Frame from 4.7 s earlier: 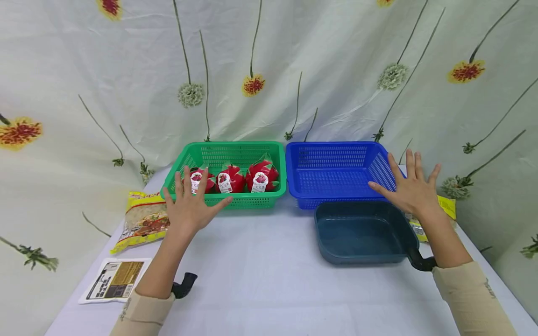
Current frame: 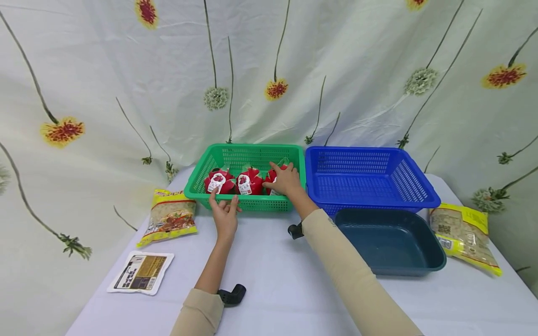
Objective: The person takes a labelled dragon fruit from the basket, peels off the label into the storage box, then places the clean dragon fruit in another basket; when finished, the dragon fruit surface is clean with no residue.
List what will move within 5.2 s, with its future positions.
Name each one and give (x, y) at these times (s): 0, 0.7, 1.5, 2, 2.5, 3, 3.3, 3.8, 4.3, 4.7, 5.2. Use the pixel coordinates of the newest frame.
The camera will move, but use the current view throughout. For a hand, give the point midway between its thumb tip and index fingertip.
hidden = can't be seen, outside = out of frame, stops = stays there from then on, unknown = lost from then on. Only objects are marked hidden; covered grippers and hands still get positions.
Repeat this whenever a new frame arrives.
red dragon fruit: (274, 180) (275, 180) (279, 176) (293, 247) (288, 259) (285, 260) (284, 251) (282, 242) (278, 244) (277, 236) (279, 236)
white and red fruit label sticker: (275, 190) (275, 189) (286, 193) (313, 260) (303, 263) (298, 263) (296, 253) (292, 242) (288, 244) (291, 240) (292, 239)
left hand: (216, 191) (216, 191) (217, 190) (216, 190) (216, 190) (216, 190) (217, 191) (217, 190) (217, 191) (216, 190) (232, 196)
right hand: (257, 172) (257, 169) (264, 163) (277, 235) (265, 248) (259, 250) (258, 243) (273, 225) (265, 233) (267, 238) (278, 233)

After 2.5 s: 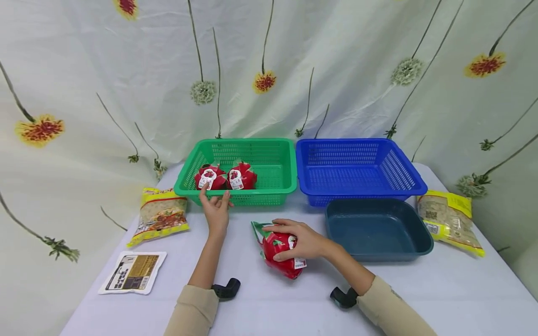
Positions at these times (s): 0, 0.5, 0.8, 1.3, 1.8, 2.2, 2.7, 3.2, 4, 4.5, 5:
red dragon fruit: (282, 251) (278, 252) (277, 244) (275, 235) (271, 237) (270, 229) (272, 229) (268, 241) (269, 237) (272, 239) (273, 240)
white and red fruit label sticker: (297, 255) (292, 254) (289, 245) (284, 234) (281, 236) (283, 233) (285, 231) (281, 239) (281, 234) (284, 237) hidden
left hand: (207, 186) (207, 186) (208, 187) (208, 186) (207, 187) (207, 186) (223, 191) (258, 234) (260, 234) (263, 236) (265, 235)
right hand: (258, 242) (252, 244) (251, 237) (265, 218) (258, 227) (260, 232) (271, 227) (266, 238) (282, 222) (281, 225) unknown

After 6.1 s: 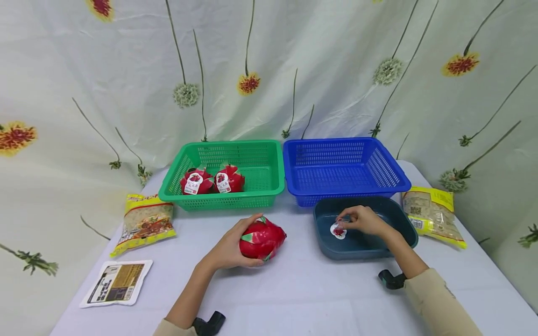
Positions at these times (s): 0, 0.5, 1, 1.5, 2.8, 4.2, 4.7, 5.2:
red dragon fruit: (261, 240) (261, 240) (261, 240) (259, 246) (332, 148) (361, 170) stops
left hand: (252, 237) (252, 237) (252, 237) (246, 240) (320, 144) (346, 164) (346, 164) (332, 154)
right hand: (326, 224) (327, 222) (327, 228) (359, 189) (384, 176) stops

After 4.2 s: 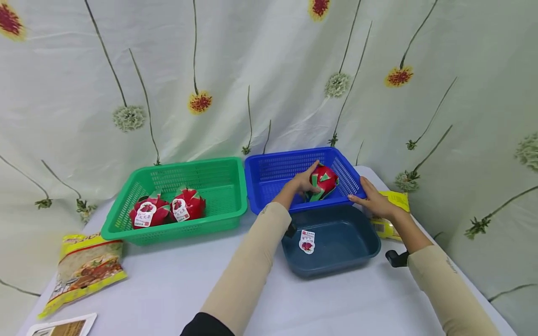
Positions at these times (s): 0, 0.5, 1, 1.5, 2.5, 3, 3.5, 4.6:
red dragon fruit: (188, 205) (188, 205) (188, 205) (188, 205) (184, 205) (186, 206) (196, 176) (230, 282)
white and red fruit label sticker: (180, 210) (180, 210) (180, 210) (180, 210) (179, 210) (180, 209) (191, 180) (238, 288)
left hand: (308, 176) (310, 175) (293, 168) (175, 177) (144, 225) stops
right hand: (344, 186) (343, 186) (344, 185) (330, 184) (163, 200) (166, 208) (180, 175) (219, 282)

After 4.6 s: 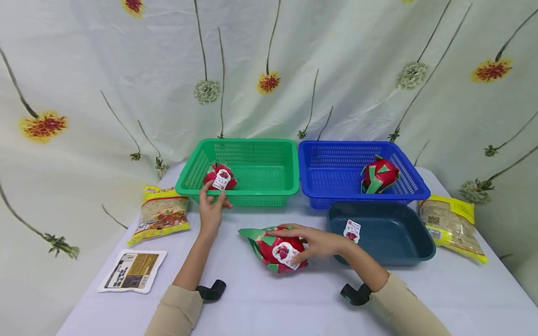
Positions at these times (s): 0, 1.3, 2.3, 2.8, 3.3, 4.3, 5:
red dragon fruit: (278, 249) (270, 237) (274, 231) (275, 232) (270, 226) stops
white and red fruit label sticker: (287, 255) (277, 238) (281, 232) (280, 233) (353, 217) (362, 235) (362, 235)
left hand: (208, 186) (261, 235) (265, 230) (264, 228) (259, 224) stops
right hand: (271, 245) (276, 226) (283, 221) (285, 225) (353, 203) (351, 230) (350, 233)

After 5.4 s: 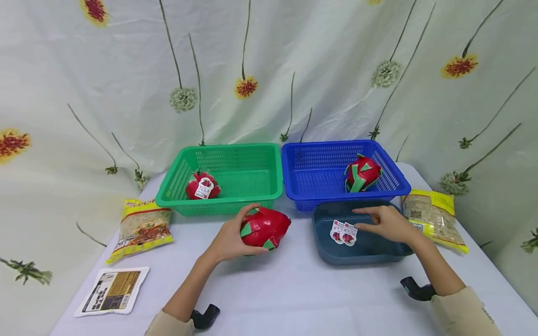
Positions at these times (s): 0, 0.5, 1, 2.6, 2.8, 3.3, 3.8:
red dragon fruit: (265, 229) (311, 163) (324, 142) (330, 175) (330, 174) (334, 170) (334, 172)
left hand: (253, 224) (298, 161) (311, 138) (322, 166) (321, 166) (323, 161) (309, 153)
right hand: (344, 217) (369, 167) (375, 177) unknown

